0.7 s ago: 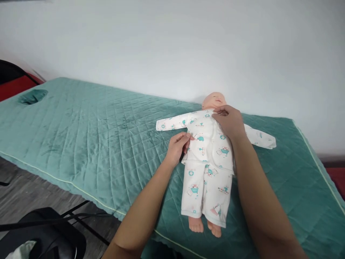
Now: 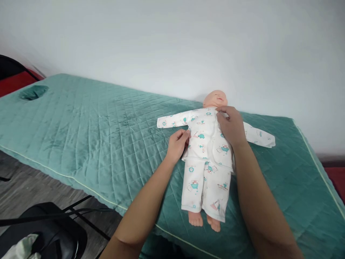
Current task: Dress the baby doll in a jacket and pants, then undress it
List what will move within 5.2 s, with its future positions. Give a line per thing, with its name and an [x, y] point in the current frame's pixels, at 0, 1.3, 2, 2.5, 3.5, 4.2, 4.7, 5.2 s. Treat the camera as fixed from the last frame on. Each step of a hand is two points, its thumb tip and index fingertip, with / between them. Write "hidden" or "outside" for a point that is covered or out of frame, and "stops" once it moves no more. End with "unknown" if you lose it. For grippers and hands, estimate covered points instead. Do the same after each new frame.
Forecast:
white printed baby jacket: [209, 135] [209, 134] [211, 134] [210, 133] [212, 133] [216, 137] stops
left hand: [190, 131]/[189, 139] [190, 132]/[188, 141] [163, 127]/[164, 116] [159, 125]/[162, 117] [195, 165]/[197, 155] [215, 165]/[213, 163] [209, 153]/[209, 159] [193, 156]/[194, 156]
right hand: [220, 115]/[216, 111] [220, 116]/[215, 113] [251, 137]/[255, 128] [255, 146]/[263, 138] [256, 147]/[264, 140] [256, 147]/[264, 139] [256, 148]/[263, 139] [249, 151]/[257, 139]

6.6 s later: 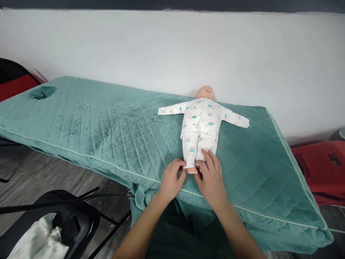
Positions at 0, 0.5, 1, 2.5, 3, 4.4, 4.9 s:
cream baby garment: [39, 239] [39, 239] [39, 239] [39, 239] [39, 239] [39, 239] outside
left hand: [185, 167]/[187, 167] [178, 169]/[180, 169] [187, 173]/[186, 156] [200, 166]/[201, 161] [200, 170]/[203, 166] [94, 199]/[88, 194] [46, 235]/[20, 251]
right hand: [197, 169]/[194, 165] [199, 171]/[198, 173] [197, 169]/[196, 170] [209, 171]/[210, 168] [214, 174]/[213, 173] unknown

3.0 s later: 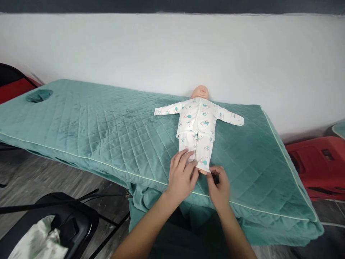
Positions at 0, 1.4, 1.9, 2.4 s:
cream baby garment: [39, 240] [39, 240] outside hidden
left hand: [195, 168]/[198, 164] [92, 201]/[85, 196] [44, 238]/[18, 254] unknown

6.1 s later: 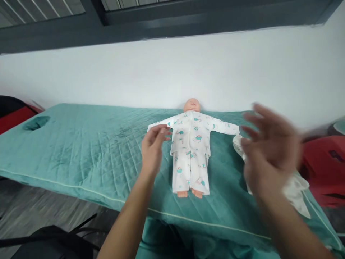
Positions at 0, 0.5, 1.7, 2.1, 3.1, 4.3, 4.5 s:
left hand: [165, 128]/[167, 127] [188, 116]/[191, 113] [186, 120]/[193, 113] [185, 121]/[196, 113] [188, 122]/[190, 120] [187, 128]/[188, 128] [188, 130]/[189, 130]
right hand: [239, 140]/[249, 118] [195, 118]/[194, 113] [189, 124]/[189, 116] [190, 123]/[194, 116] [193, 132]/[191, 124] [192, 133]/[193, 122] [192, 134]/[192, 122]

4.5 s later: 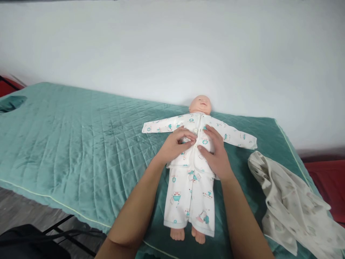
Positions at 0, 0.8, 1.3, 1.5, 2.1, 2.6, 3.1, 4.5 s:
right hand: [200, 147]/[203, 131] [198, 148]/[202, 132] [199, 148]/[201, 132] [198, 149]/[201, 132] [197, 148]/[201, 132] [197, 148]/[201, 132] [198, 148]/[201, 133] [199, 148]/[197, 139]

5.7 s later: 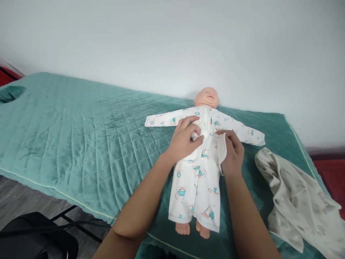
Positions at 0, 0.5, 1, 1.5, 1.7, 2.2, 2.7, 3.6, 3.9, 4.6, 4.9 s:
white printed baby jacket: [195, 133] [195, 133] [180, 129] [181, 131] [179, 135] [175, 140] [174, 139] [174, 140] stops
left hand: [201, 137]/[199, 137] [202, 136]/[199, 132] [172, 118]/[169, 118] [182, 121]/[185, 115] [182, 121]/[188, 113] [174, 116]/[180, 112] [172, 118]/[177, 112] [175, 122]/[177, 111] stops
right hand: [225, 135]/[217, 137] [217, 137]/[222, 135] [230, 133]/[233, 134] [226, 133]/[231, 123] [228, 129]/[224, 118] [235, 127]/[230, 119] [234, 128]/[233, 120] [231, 131]/[234, 121] [218, 123]/[216, 111] [178, 120]/[178, 114] [180, 119]/[179, 116]

